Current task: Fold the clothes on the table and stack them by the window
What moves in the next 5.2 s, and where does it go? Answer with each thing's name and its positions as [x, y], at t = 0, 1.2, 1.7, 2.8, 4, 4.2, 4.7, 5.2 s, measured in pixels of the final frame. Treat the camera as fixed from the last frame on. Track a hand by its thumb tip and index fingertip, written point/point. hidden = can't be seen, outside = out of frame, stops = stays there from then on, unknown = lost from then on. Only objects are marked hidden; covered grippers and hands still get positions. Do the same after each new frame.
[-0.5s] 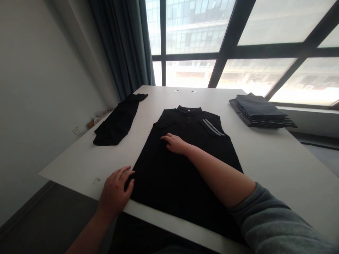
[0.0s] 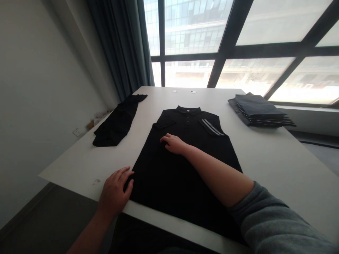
right hand: [167, 145]/[160, 142] [165, 146]/[157, 138] [165, 146]/[159, 142] [165, 146]/[158, 140] [166, 146]/[158, 139] [165, 145]/[161, 141] [161, 144]/[164, 146] [144, 130]/[144, 133]

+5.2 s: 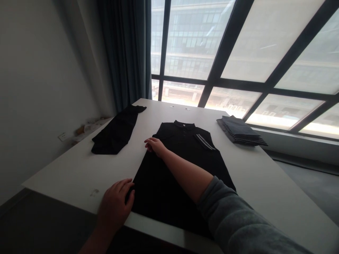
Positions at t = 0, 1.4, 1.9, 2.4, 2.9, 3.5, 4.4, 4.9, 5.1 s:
left hand: [132, 190]/[134, 185] [131, 192]/[133, 188] [130, 192]/[131, 188] [129, 192]/[132, 187] [131, 191]/[132, 188] [132, 192]/[131, 192] [132, 192]/[131, 186] [136, 190]/[135, 193] [144, 192]/[142, 194]
right hand: [146, 140]/[145, 143] [147, 149]/[147, 145] [148, 149]/[147, 145] [147, 145]/[149, 138] [155, 130]/[158, 128] [155, 131]/[160, 127] [155, 131]/[160, 127] [160, 128]/[162, 123] unknown

